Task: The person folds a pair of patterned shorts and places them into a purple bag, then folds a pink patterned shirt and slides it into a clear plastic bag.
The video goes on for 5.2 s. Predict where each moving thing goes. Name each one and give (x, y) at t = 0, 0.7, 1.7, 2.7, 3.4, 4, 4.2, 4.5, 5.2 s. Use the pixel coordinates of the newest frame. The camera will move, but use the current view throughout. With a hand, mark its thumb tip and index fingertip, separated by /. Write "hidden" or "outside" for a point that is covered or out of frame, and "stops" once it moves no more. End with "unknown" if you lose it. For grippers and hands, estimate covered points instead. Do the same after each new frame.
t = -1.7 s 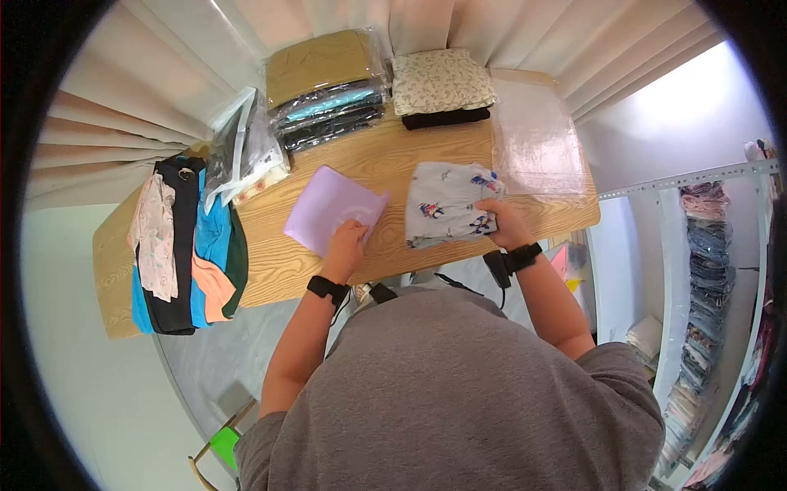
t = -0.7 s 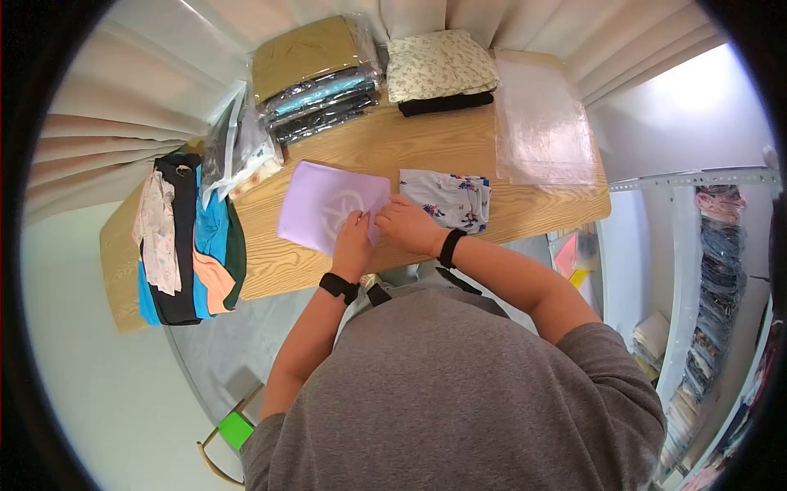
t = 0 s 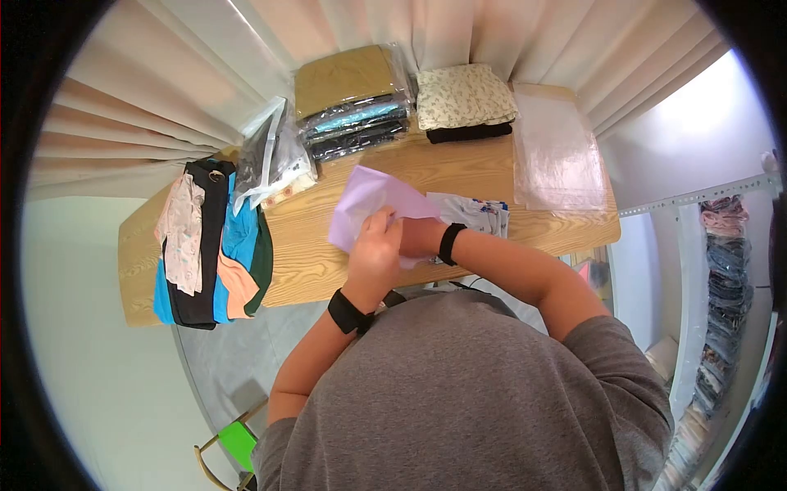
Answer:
purple plastic bag: (375, 206) (407, 210) (411, 205) (403, 200) (384, 198) (380, 163) (400, 185) (408, 202) (404, 214)
gray floral patterned shorts: (471, 216) (471, 216) (477, 223) (506, 211) (431, 234) (440, 243) (441, 250) hidden hidden
left hand: (393, 236)/(400, 220) (389, 226)/(406, 204) (393, 223)/(409, 201) (388, 227)/(409, 202) (403, 229)/(418, 196) (429, 225)/(445, 198) (436, 239)/(453, 212) (439, 251)/(457, 224) (436, 257)/(446, 234)
right hand: (389, 250)/(388, 246) (460, 235)/(452, 226) (503, 218)/(510, 206) (522, 221)/(516, 187) (446, 247)/(435, 221) (429, 202)/(420, 188) (430, 203)/(422, 190) (419, 219)/(412, 207) (442, 217)/(431, 214)

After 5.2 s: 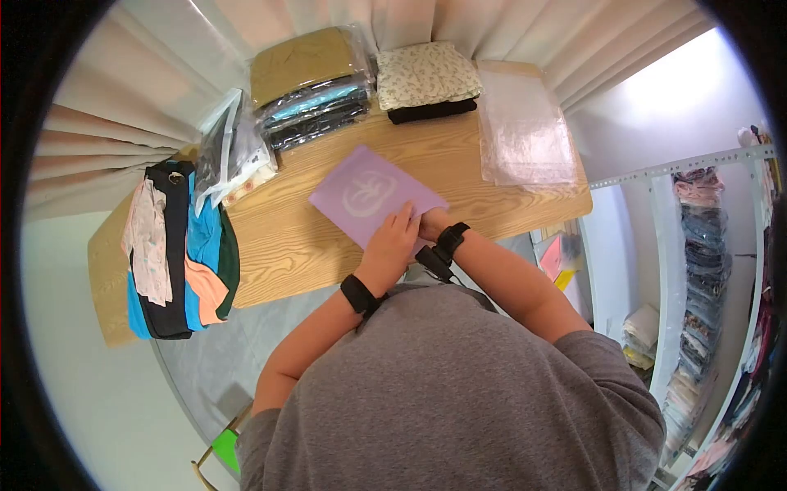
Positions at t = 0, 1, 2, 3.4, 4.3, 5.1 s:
purple plastic bag: (373, 196) (386, 190) (379, 200) (357, 194) (368, 207) (368, 213)
left hand: (410, 239)/(418, 214) (414, 248)/(436, 228) (333, 220)/(354, 182) (275, 192)/(272, 186) (313, 206)/(304, 195) (336, 208)/(328, 196)
right hand: (411, 197)/(399, 195) (395, 222)/(390, 213) (445, 202)/(436, 174) (413, 158)/(403, 156) (399, 179)/(390, 174) (385, 192)/(380, 184)

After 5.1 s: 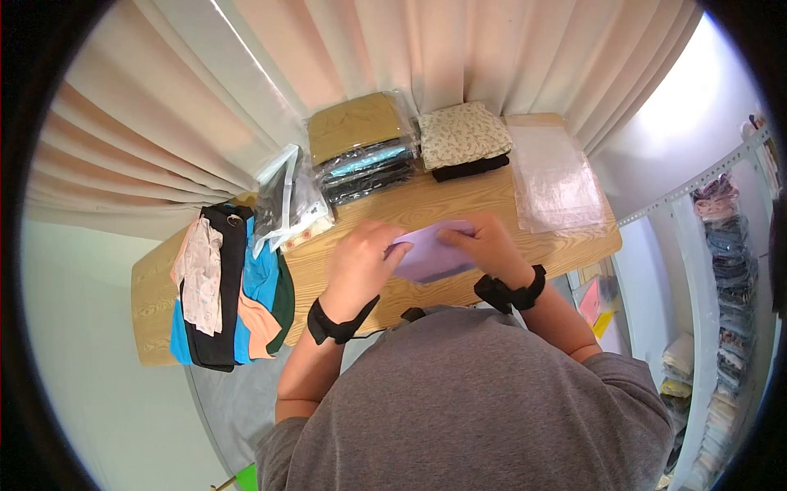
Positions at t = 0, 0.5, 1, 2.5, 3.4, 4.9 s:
purple plastic bag: (429, 252) (423, 254) (424, 258) (430, 261) (394, 205) (262, 211)
left hand: (404, 246)/(398, 237) (410, 244)/(406, 235) (417, 246)/(413, 238) (387, 261)/(379, 258) (324, 227)/(303, 206) (239, 249)/(246, 242)
right hand: (442, 234)/(437, 229) (437, 242)/(434, 235) (436, 245)/(436, 237) (463, 247)/(461, 238) (435, 204)/(427, 213) (320, 193)/(320, 197)

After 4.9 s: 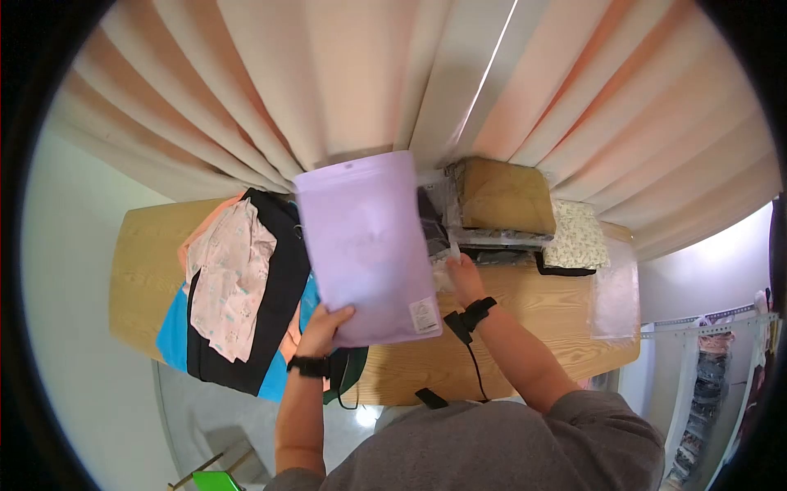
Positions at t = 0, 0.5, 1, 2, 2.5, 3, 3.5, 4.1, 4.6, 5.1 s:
purple plastic bag: (368, 249) (403, 226) (398, 225) (403, 232) stops
pink patterned shirt: (231, 276) (231, 276) (230, 279) (393, 378) (522, 346) (577, 346) (530, 378) (516, 357) (498, 341) (491, 343)
left hand: (352, 309)/(349, 292) (390, 251)/(393, 250) (271, 305)/(257, 291) (378, 415)/(373, 405) (534, 384)/(539, 379) (522, 348)/(519, 350) (443, 396)/(437, 394) (539, 264)/(536, 258) (478, 323)/(475, 316) (451, 414)/(438, 405)
right hand: (450, 257)/(446, 261) (435, 278)/(435, 254) (414, 290)/(403, 264) (430, 379)/(418, 355) (602, 337)/(596, 327) (655, 337)/(649, 337) (625, 396)/(627, 384) (578, 376)/(574, 376) (565, 360)/(566, 352) (564, 393)/(564, 385)

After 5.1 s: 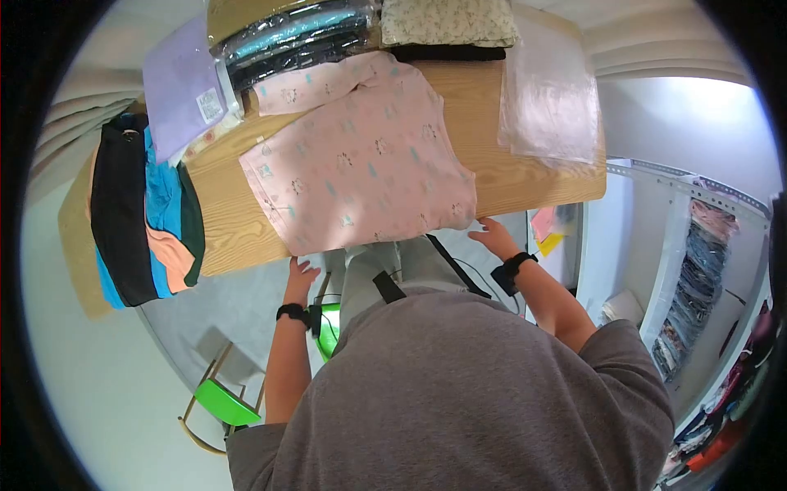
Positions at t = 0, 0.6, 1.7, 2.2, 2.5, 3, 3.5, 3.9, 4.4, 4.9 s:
pink patterned shirt: (359, 166) (361, 180) (353, 166) (361, 163) (372, 154) (364, 157) stops
left hand: (314, 268)/(305, 257) (304, 272)/(306, 271) (296, 243)/(282, 230) (399, 201)/(407, 204) (355, 165)/(363, 161) (297, 179)/(288, 165) (303, 255)/(287, 229) (313, 229)/(299, 198) (315, 148)/(305, 138) (323, 218)/(322, 207)
right hand: (472, 233)/(477, 221) (483, 222)/(472, 221) (446, 232)/(445, 230) (437, 219)/(431, 216) (474, 196)/(474, 192) (465, 196)/(465, 192) (465, 204)/(467, 199) stops

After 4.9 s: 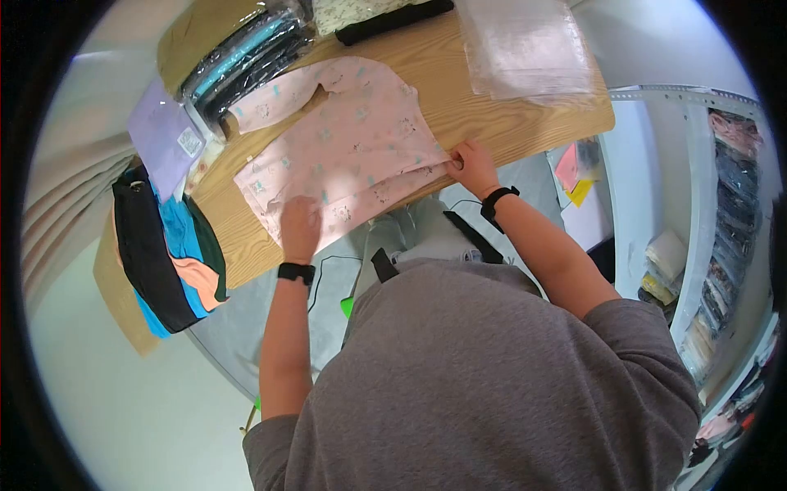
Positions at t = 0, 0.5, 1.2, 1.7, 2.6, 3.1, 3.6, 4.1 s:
pink patterned shirt: (343, 146) (343, 151) (343, 152) (334, 160) (332, 158) (329, 162) (321, 165) (335, 188)
left hand: (313, 210)/(309, 201) (335, 202)/(324, 196) (290, 220)/(291, 208) (269, 241)/(270, 231) (276, 264)/(271, 246) (242, 187)/(234, 174) (244, 192)/(242, 184) (272, 229)/(275, 216)
right hand: (451, 163)/(457, 159) (451, 167)/(457, 159) (452, 168)/(455, 159) (451, 167)/(456, 159) (447, 162)/(448, 149) (352, 67)/(360, 50) (356, 81)/(353, 73) (396, 156)/(397, 145)

